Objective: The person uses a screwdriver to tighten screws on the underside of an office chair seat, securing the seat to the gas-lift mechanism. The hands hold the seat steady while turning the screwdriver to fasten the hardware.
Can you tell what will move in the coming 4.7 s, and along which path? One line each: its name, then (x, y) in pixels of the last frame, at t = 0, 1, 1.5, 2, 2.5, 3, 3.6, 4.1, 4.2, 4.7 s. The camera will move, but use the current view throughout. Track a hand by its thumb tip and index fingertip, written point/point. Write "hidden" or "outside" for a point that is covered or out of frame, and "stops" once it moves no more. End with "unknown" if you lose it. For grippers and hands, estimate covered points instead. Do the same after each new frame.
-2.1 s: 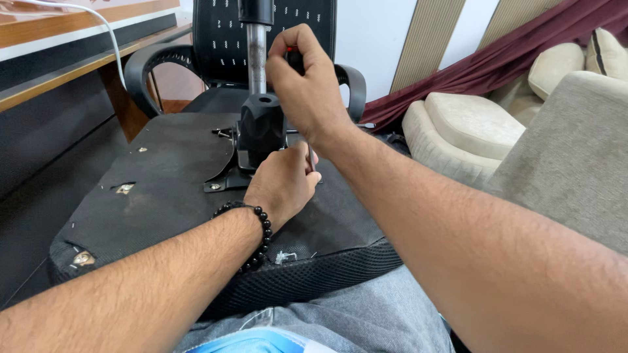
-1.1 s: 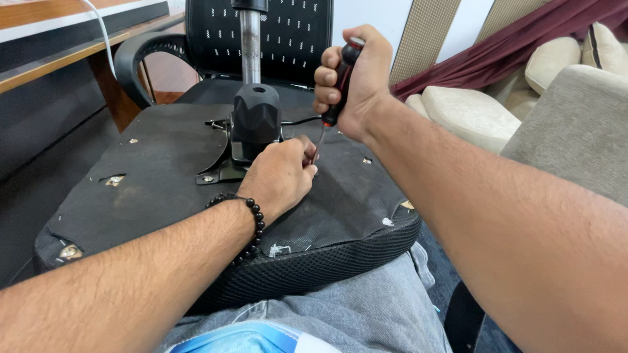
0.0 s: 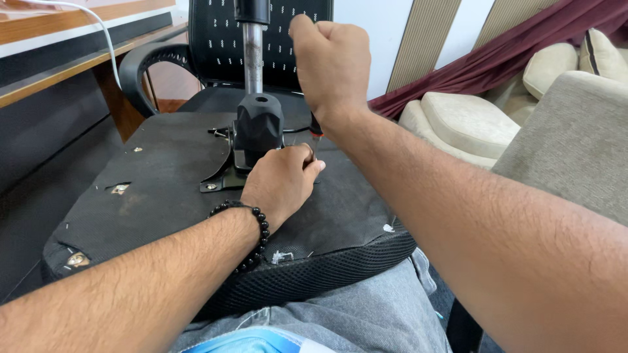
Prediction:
red and black screwdriver: (316, 122) (309, 112) (318, 111) (305, 113) (320, 113) (320, 113) (322, 115) (312, 111) (315, 110) (297, 99)
left hand: (322, 164)/(308, 175) (317, 163)/(311, 168) (308, 168)/(312, 170) (312, 168)/(310, 170) (313, 168)/(311, 169) (318, 161)/(305, 172) stops
right hand: (301, 28)/(307, 70) (280, 14)/(305, 70) (298, 6)/(327, 58) (268, 21)/(291, 70) (292, 9)/(316, 60) (289, 31)/(317, 66) (318, 8)/(316, 71) (327, 22)/(295, 81) (313, 33)/(320, 52) (272, 90)/(285, 36)

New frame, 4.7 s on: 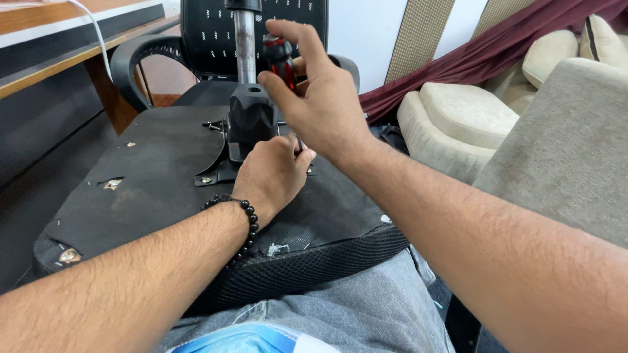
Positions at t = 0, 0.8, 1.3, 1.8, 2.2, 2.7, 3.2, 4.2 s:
red and black screwdriver: (289, 88) (317, 101) (320, 98) (312, 103) (307, 102) (318, 86) (316, 107) (310, 105)
left hand: (312, 151)/(294, 161) (307, 163)/(304, 157) (307, 161)/(304, 155) (309, 150)/(302, 157) (308, 155)/(300, 163) stops
right hand: (262, 79)/(274, 23) (301, 53)/(334, 30) (321, 57)/(333, 23) (301, 57)/(317, 28) (303, 55)/(308, 16) (295, 69)/(322, 25) (322, 72)/(343, 31) (291, 60)/(313, 24)

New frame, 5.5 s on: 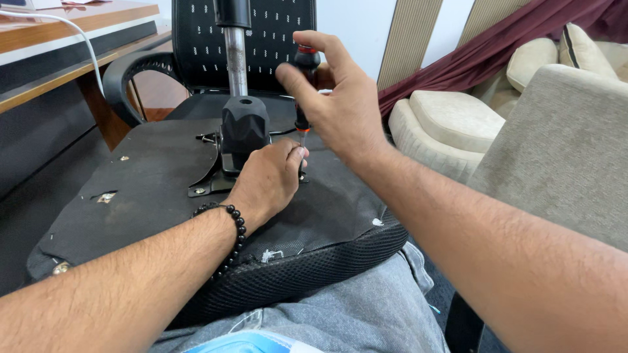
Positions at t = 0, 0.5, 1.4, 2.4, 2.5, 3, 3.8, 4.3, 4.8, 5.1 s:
red and black screwdriver: (302, 115) (303, 92) (306, 94) (307, 106) (303, 108) (303, 107) (303, 108) (301, 109) (305, 110) (310, 109)
left hand: (300, 147)/(301, 159) (302, 149)/(296, 160) (305, 152)/(304, 157) (297, 164)/(298, 161) (299, 164)/(299, 152) (299, 170)/(301, 163) (299, 157)/(295, 164) (298, 158)/(293, 162) (303, 156)/(295, 158) (307, 163)/(302, 154)
right hand: (287, 80)/(300, 40) (294, 97)/(307, 33) (294, 97)/(307, 85) (301, 113)/(300, 120) (294, 124)/(316, 120) (303, 121)/(317, 113) (302, 134)/(293, 140) (294, 138)/(308, 137) (297, 138)/(299, 144) (304, 135)/(299, 140)

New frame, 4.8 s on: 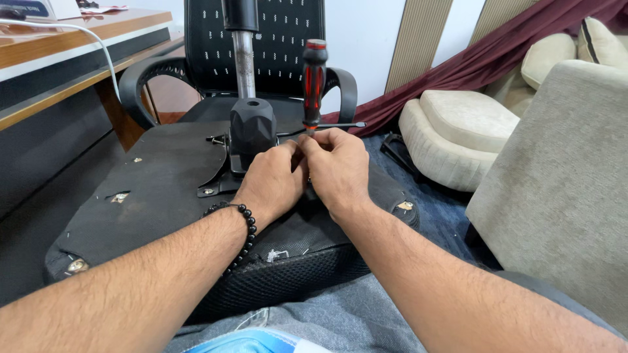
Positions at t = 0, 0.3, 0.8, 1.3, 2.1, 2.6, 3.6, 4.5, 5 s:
left hand: (309, 157)/(302, 158) (313, 163)/(308, 155) (306, 159)/(304, 158) (309, 158)/(304, 156) (307, 165)/(304, 164) (309, 165)/(304, 163) (310, 165)/(299, 176) (310, 165)/(304, 168) (310, 164)/(305, 169)

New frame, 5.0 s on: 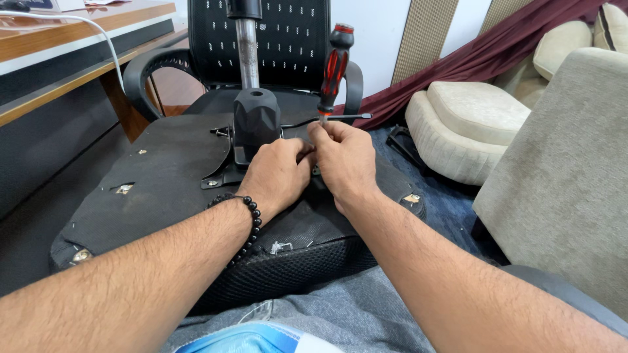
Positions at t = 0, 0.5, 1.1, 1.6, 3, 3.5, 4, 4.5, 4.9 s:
right hand: (312, 126)/(306, 134) (315, 127)/(319, 134) (307, 127)/(305, 130) (314, 127)/(316, 130) (306, 126)/(313, 130) (318, 123)/(310, 128) (310, 125)/(316, 130) (318, 122)/(314, 131) (317, 119)/(311, 125)

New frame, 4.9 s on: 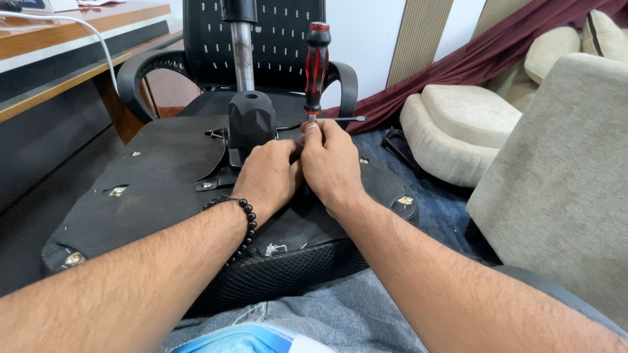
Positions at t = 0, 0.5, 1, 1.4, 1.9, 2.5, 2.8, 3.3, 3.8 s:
left hand: (303, 161)/(299, 158) (306, 167)/(304, 163) (299, 164)/(300, 162) (308, 165)/(304, 159) (307, 165)/(303, 159) (305, 160)/(303, 160) (306, 163)/(304, 162) (304, 160)/(301, 168) (302, 164)/(297, 171)
right hand: (311, 124)/(306, 130) (311, 126)/(303, 131) (307, 131)/(305, 134) (301, 132)/(308, 136) (311, 130)/(309, 135) (306, 135)/(310, 138) (299, 138)/(314, 142) (307, 133)/(300, 134) (302, 131)/(295, 131)

